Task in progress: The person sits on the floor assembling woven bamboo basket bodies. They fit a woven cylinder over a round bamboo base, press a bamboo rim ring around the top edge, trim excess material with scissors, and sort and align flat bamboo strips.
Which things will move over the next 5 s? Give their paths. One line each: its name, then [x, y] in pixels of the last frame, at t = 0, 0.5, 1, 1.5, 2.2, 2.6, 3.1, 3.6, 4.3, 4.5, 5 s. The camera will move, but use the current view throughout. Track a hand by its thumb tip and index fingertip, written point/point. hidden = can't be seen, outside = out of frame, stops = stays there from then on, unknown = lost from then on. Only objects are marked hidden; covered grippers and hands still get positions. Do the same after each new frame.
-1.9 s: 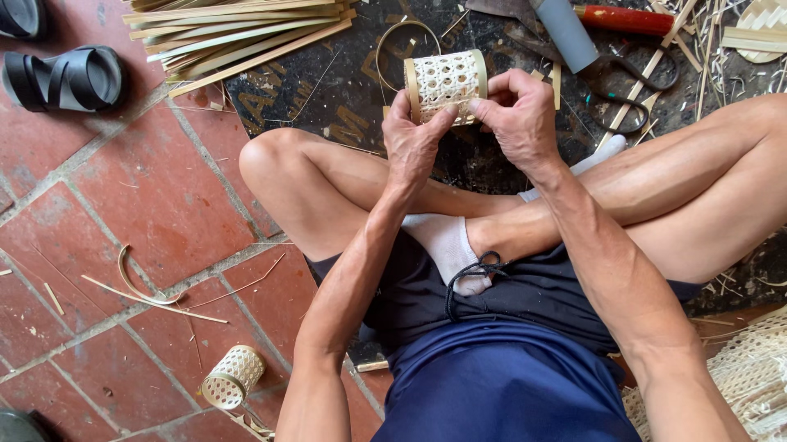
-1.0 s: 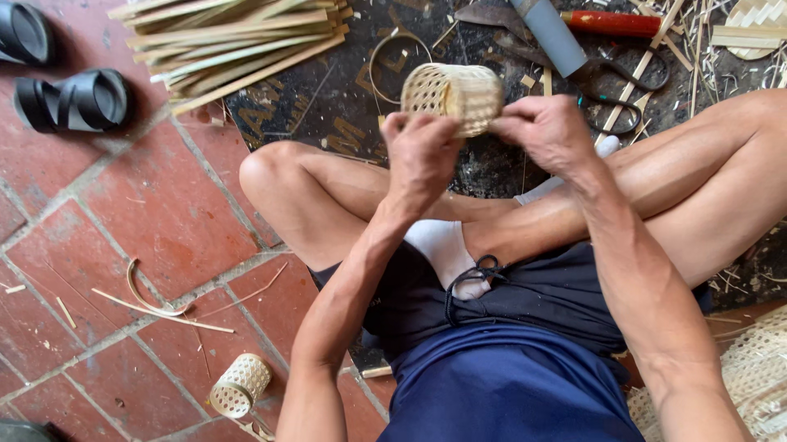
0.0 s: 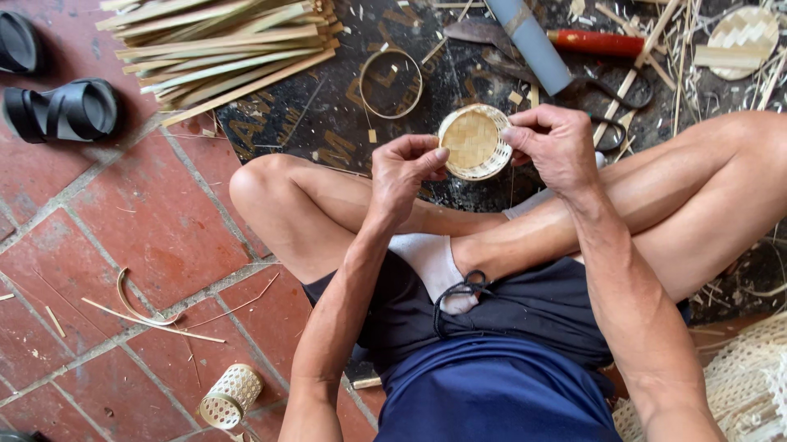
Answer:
woven bamboo basket with tan rim: [475, 141] [470, 62] [470, 62] [470, 62] [470, 62] [470, 62] [470, 62] [470, 62] [459, 57] [455, 64] [461, 81]
closed bamboo ring: [391, 83] [390, 38] [303, 97] outside stops
curved bamboo rim strip: hidden hidden hidden hidden [608, 168] [537, 159] outside outside outside outside outside
left hand: [445, 148]/[443, 141] [351, 34]/[352, 29] [274, 104]/[267, 103] [255, 99]/[259, 94] [498, 131]/[501, 126] [462, 109]/[469, 86] [433, 11]/outside outside [423, 8]/outside [424, 5]/outside [423, 29]/[435, 8]
right hand: [506, 130]/[508, 124] outside outside outside [633, 116]/[589, 99] [621, 91]/[600, 72] [522, 18]/[522, 2] outside outside outside [484, 11]/outside

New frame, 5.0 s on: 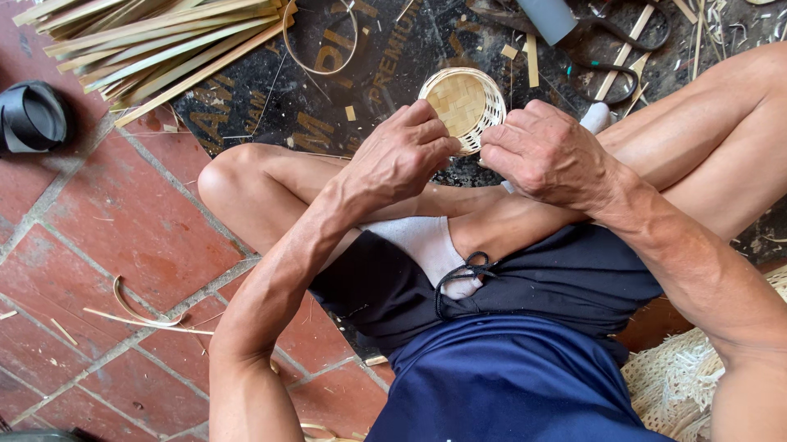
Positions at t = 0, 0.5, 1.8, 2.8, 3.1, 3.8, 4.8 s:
woven bamboo basket with tan rim: [462, 109] [473, 128] [471, 174] [471, 153] [472, 151] [473, 163] [485, 205]
curved bamboo rim strip: [459, 70] [468, 119] [469, 188] [467, 162] [467, 164] [463, 172] hidden
left hand: [446, 162]/[455, 147] [445, 210]/[457, 194] [464, 255]/[465, 247] [445, 183]/[451, 162] [447, 184]/[453, 162] [456, 244]/[462, 232] [460, 281]/[448, 276]
right hand: [495, 157]/[493, 151] [474, 182]/[478, 182] [505, 239]/[512, 239] [478, 167]/[495, 170] [477, 164]/[498, 172] [500, 221]/[502, 220] [505, 265]/[499, 244]

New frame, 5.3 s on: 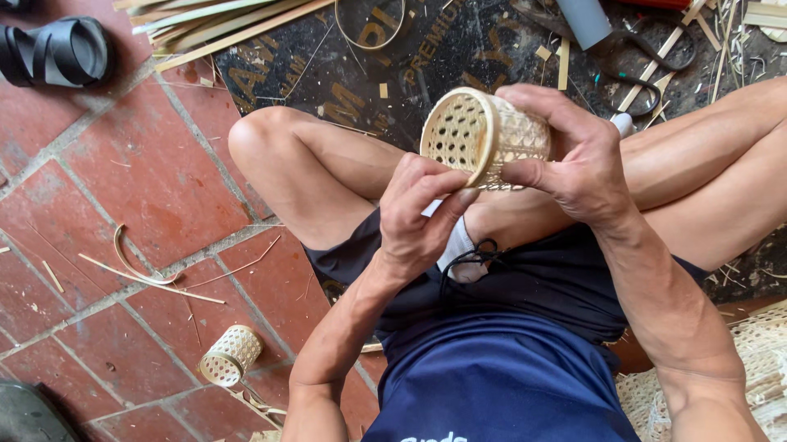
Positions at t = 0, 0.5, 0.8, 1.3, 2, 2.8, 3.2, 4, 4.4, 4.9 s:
woven bamboo basket with tan rim: [486, 140] [508, 133] [494, 130] [498, 140] [470, 161] [478, 182] [486, 145] [487, 97] [531, 91] [523, 104]
woven bamboo basket with green rim: [231, 355] [231, 355] [231, 355] [231, 355] [231, 355] [231, 355] [231, 355] [225, 347] [387, 167] [458, 145]
left hand: [475, 190]/[468, 175] [489, 186]/[494, 170] [464, 144]/[457, 123] [465, 152]/[461, 142] [464, 189]/[453, 176] [466, 205]/[457, 191] [438, 163]/[435, 143] [241, 341]/[236, 335] [415, 174]/[417, 159] [461, 162]/[460, 148]
right hand: [505, 177]/[509, 98] [535, 116]/[540, 101] [516, 116]/[523, 104] [521, 120]/[526, 110] [504, 176]/[511, 157] [507, 200]/[514, 186] [518, 138]/[524, 119] [498, 136]/[511, 111] [522, 134]/[568, 84] [513, 144]/[565, 77]

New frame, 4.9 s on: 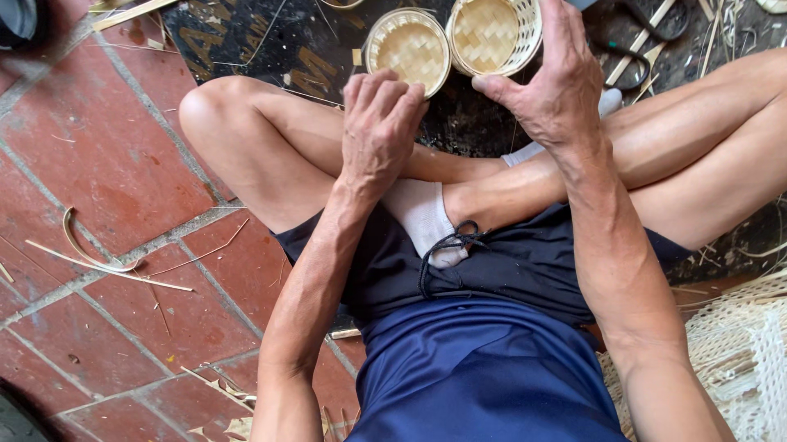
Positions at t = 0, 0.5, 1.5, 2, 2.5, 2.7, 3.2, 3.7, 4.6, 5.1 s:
woven bamboo basket with tan rim: [494, 33] [495, 36] [495, 27] [494, 30] [480, 29] [485, 51] [503, 107] [506, 114] [504, 111] [503, 98]
woven bamboo basket with green rim: [407, 53] [405, 58] [430, 52] [421, 53] [413, 49] [403, 63] [424, 102] [427, 107] [417, 101] [408, 93]
left hand: [425, 106]/[422, 86] [421, 88]/[368, 26] [446, 91]/[395, 25] [440, 92]/[384, 24] [446, 97]/[377, 7] [452, 87]/outside [446, 76]/[392, 13] [438, 66]/[403, 27] [395, 47]/[419, 50] [374, 32]/[413, 44]
right hand: [483, 86]/outside [508, 80]/outside [522, 76]/outside [514, 75]/[535, 3] [494, 73]/outside [491, 67]/outside [504, 67]/[512, 45] [508, 62]/[510, 58] [515, 50]/[500, 53] [523, 25]/[494, 45]

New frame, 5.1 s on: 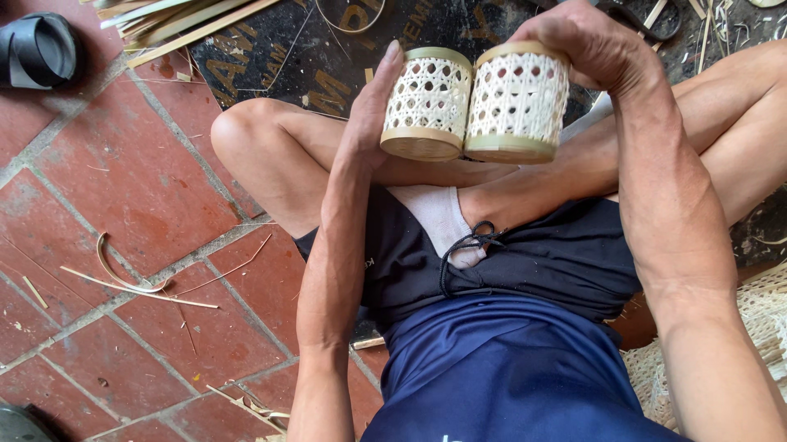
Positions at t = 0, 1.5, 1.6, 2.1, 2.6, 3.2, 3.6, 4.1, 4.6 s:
woven bamboo basket with tan rim: [516, 103] [502, 61] [509, 53] [505, 42] stops
woven bamboo basket with green rim: [427, 104] [400, 51] [400, 56] [400, 88] [391, 92] [339, 91] [350, 90] [368, 88] [400, 129]
left hand: [390, 52]/[425, 61] [426, 88]/[420, 76] [416, 91]/[408, 81] [380, 114]/[372, 102] [396, 124]/[387, 119] [350, 118]/[339, 118] [356, 126]/[353, 125] [341, 103]/[337, 82] [405, 157]/[394, 132]
right hand: [530, 36]/[502, 56] [517, 54]/[525, 24] [531, 40]/[539, 19] [551, 23]/[565, 9] [549, 37]/[555, 29] outside outside [466, 212]/[452, 217] [468, 213]/[444, 216]

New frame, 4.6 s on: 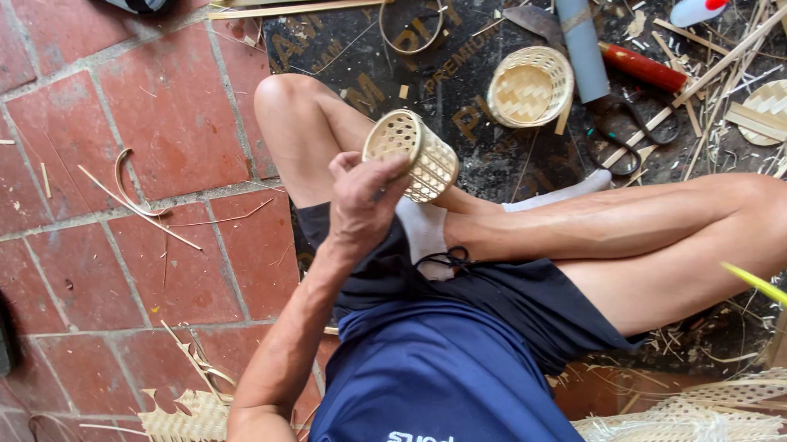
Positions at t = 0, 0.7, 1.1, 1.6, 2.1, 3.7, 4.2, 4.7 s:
woven bamboo basket with tan rim: [530, 87] [530, 87] [530, 87] [530, 87] [530, 87] [530, 87] [507, 128] [506, 191]
woven bamboo basket with green rim: [412, 156] [383, 157] [410, 175] [430, 189] [425, 184] hidden [199, 174] [199, 174]
neon yellow tape measure: [756, 282] [490, 225] [522, 260] [545, 282] [538, 276] outside [728, 378] [576, 304]
left hand: [409, 181]/[405, 156] [359, 173]/[347, 145] [373, 187]/[367, 160] [391, 199]/[386, 173] [386, 195]/[382, 168] [430, 152]/[429, 115] [468, 139]/[473, 116] [462, 206]/[459, 161]
right hand: [453, 251]/[431, 246] [484, 236]/[471, 203] [517, 279]/[497, 235] [534, 302]/[518, 247] [529, 295]/[512, 243] outside [746, 390]/[761, 352] [556, 309]/[561, 262]

